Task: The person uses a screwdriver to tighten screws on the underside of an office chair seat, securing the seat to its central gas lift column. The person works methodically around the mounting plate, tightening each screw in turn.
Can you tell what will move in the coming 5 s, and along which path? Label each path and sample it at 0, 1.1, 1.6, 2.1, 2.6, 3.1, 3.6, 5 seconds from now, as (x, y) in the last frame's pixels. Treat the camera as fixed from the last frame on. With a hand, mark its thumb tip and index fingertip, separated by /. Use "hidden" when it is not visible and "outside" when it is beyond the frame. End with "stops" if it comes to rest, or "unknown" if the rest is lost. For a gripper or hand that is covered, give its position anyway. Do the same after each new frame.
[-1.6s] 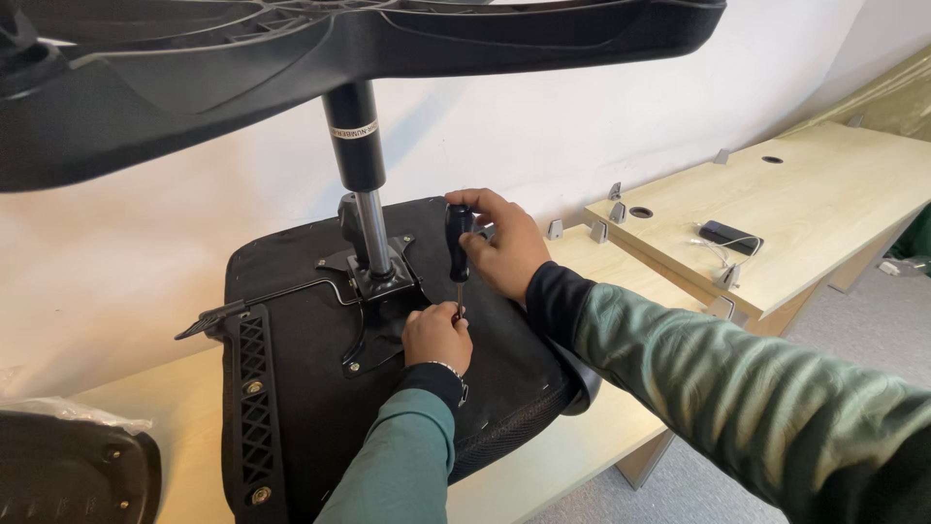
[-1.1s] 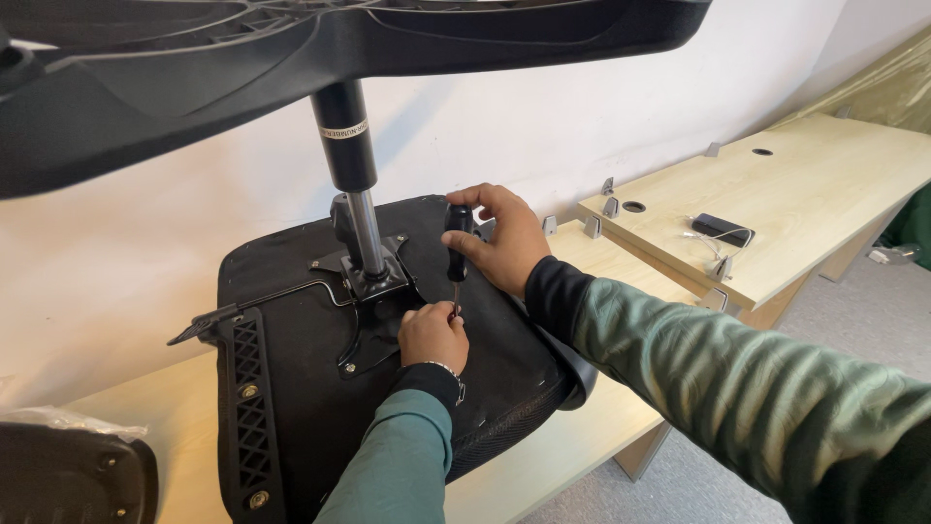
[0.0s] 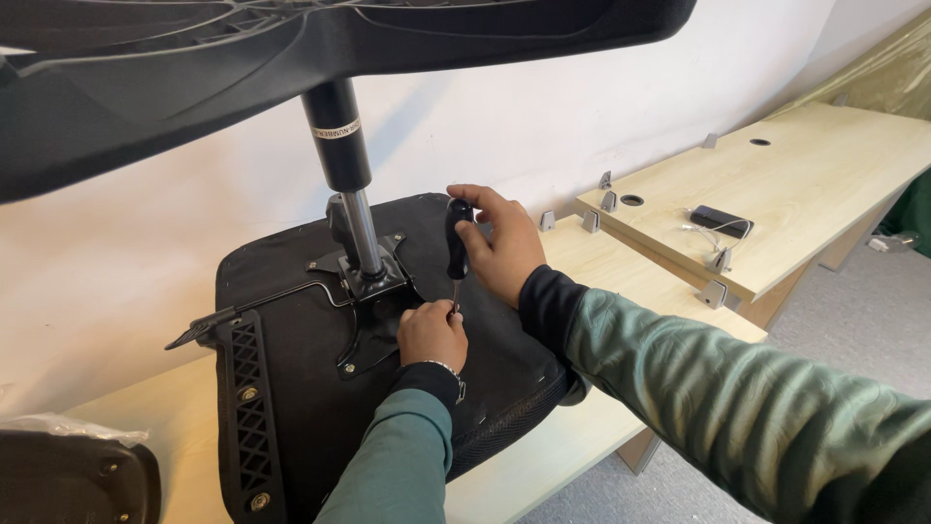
black-handled screwdriver: (457, 252) (453, 252) (445, 255) (441, 257) (442, 253) (441, 262) stops
right hand: (462, 226)/(452, 190) (438, 239)/(449, 201) (441, 244)/(439, 201) (429, 250)/(428, 212) (425, 258)/(425, 206) (445, 250)/(425, 218) (440, 245)/(431, 214) (434, 254)/(427, 212)

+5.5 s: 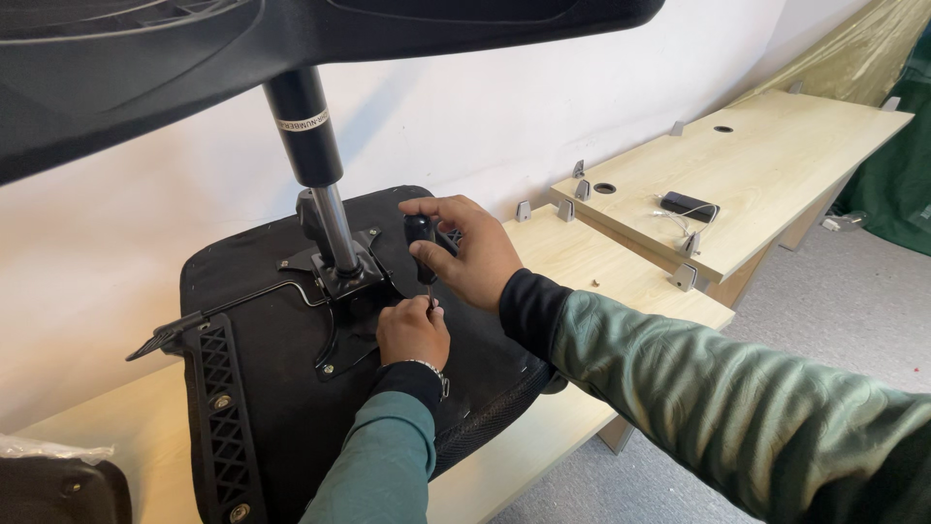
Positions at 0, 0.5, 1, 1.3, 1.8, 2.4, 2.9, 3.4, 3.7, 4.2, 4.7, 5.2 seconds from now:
right hand: (413, 252)/(404, 211) (431, 244)/(405, 204) (418, 246)/(415, 209) (431, 233)/(410, 204) (421, 235)/(407, 199) (413, 241)/(411, 208) (419, 239)/(416, 191) (405, 249)/(398, 204) (419, 237)/(397, 206) (421, 232)/(402, 198) (418, 231)/(400, 200) (413, 235)/(392, 208)

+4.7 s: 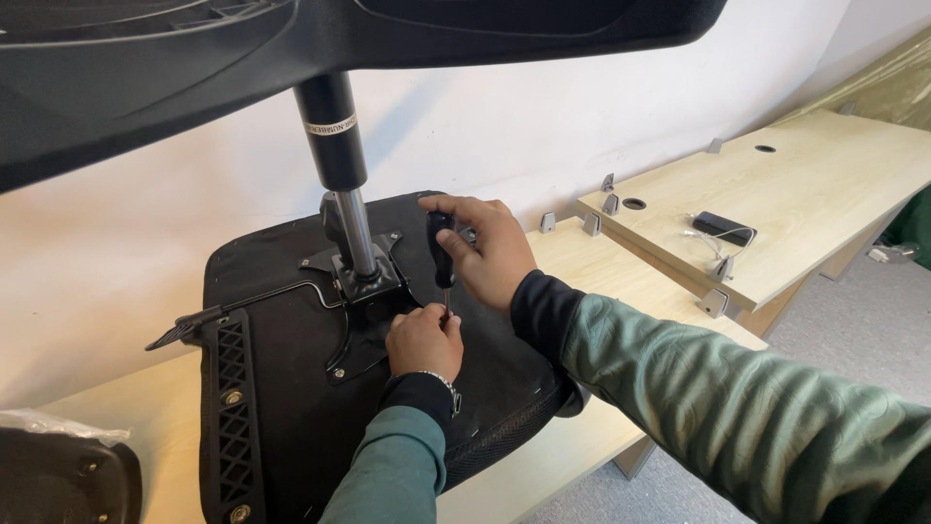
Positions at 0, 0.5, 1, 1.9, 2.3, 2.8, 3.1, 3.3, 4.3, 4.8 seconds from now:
black-handled screwdriver: (442, 261) (438, 264) (424, 266) (446, 254) (451, 250) (444, 253) (449, 248) (449, 254) (477, 254) (473, 253)
left hand: (455, 317)/(445, 317) (456, 317)/(444, 323) (456, 314)/(445, 314) (457, 313)/(447, 313) (456, 313)/(448, 313) (456, 312)/(447, 314) (457, 312)/(448, 314) (457, 318)/(443, 307) (451, 330)/(434, 294) (451, 327)/(440, 295)
right hand: (442, 238)/(425, 205) (436, 241)/(417, 213) (421, 252)/(398, 216) (444, 222)/(432, 199) (444, 220)/(435, 193) (435, 229)/(430, 197) (448, 221)/(434, 191) (438, 233)/(436, 198) (481, 238)/(487, 190) (474, 241)/(486, 181)

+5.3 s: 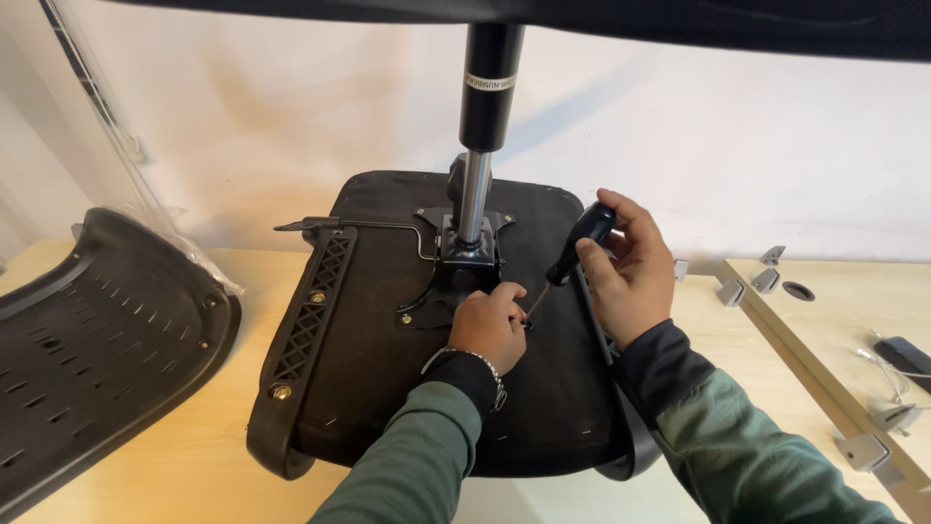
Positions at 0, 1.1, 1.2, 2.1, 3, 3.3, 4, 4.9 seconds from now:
black-handled screwdriver: (569, 256) (578, 267) (579, 267) (595, 263) (590, 259) (580, 256) (587, 261) (594, 265)
right hand: (579, 242)/(599, 192) (581, 244)/(611, 212) (584, 243)/(608, 213) (622, 243)/(637, 199) (607, 245)/(631, 205) (592, 244)/(617, 205) (599, 243)/(629, 208) (610, 251)/(642, 216)

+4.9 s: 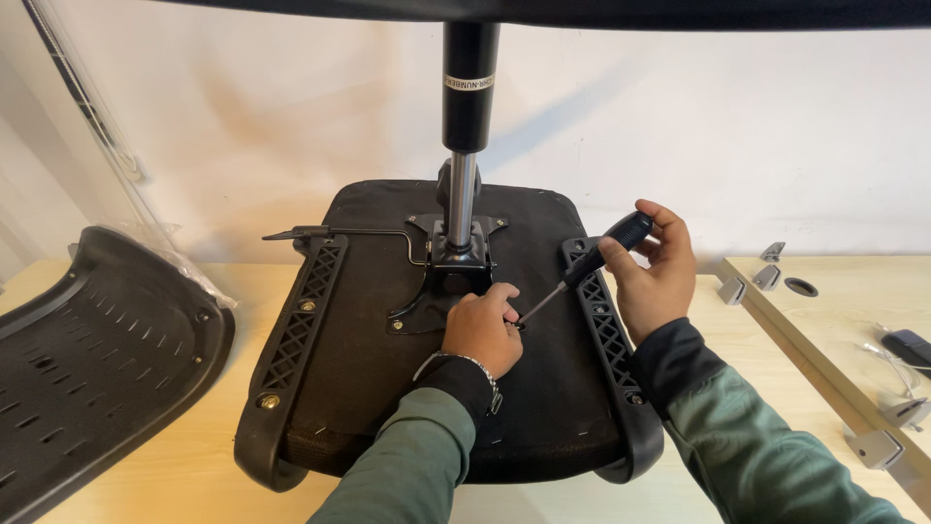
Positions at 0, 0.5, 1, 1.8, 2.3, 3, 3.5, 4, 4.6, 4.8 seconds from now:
black-handled screwdriver: (591, 262) (597, 262) (610, 297) (617, 299) (621, 301) (616, 304) (616, 301) (617, 295) (591, 255) (593, 256)
right hand: (606, 247)/(637, 211) (615, 252)/(664, 206) (638, 284)/(682, 269) (654, 283)/(686, 275) (658, 286)/(686, 279) (647, 284)/(686, 276) (642, 281)/(692, 267) (630, 277)/(697, 252) (576, 256)/(635, 190) (583, 255)/(638, 195)

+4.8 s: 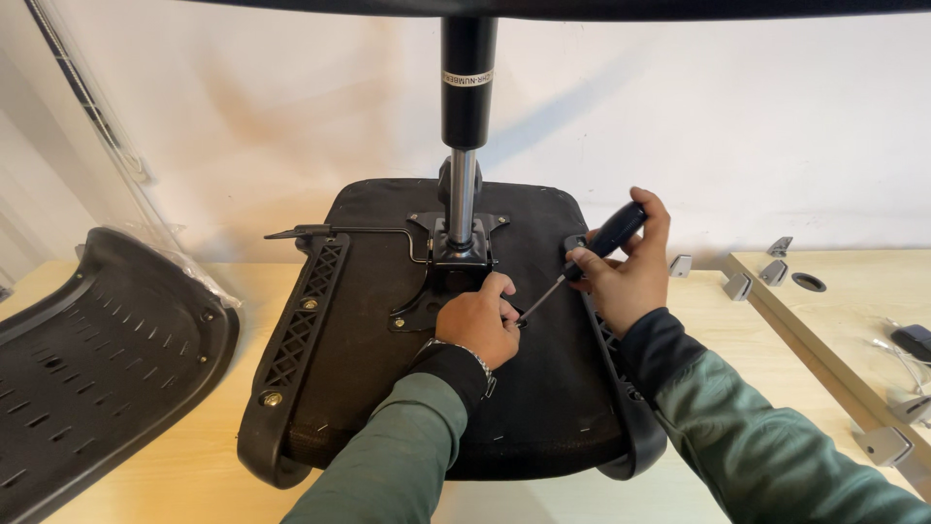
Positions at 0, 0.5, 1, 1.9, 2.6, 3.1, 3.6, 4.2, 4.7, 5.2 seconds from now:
black-handled screwdriver: (591, 253) (605, 280) (596, 264) (600, 267) (629, 283) (625, 305) (548, 251) (442, 255) (426, 258) (395, 245)
left hand: (506, 321)/(508, 289) (509, 317)/(507, 288) (503, 321)/(502, 285) (511, 316)/(504, 288) (511, 326)/(518, 302) (519, 339)/(523, 299) (464, 324)/(450, 288) (419, 331)/(409, 317) stops
right hand: (581, 253)/(636, 191) (606, 270)/(662, 237) (581, 268)/(647, 206) (594, 257)/(655, 213) (625, 274)/(694, 238) (624, 293)/(686, 274) (530, 250)/(590, 187) (432, 253)/(464, 185) (417, 252)/(447, 180) (372, 226)/(388, 178)

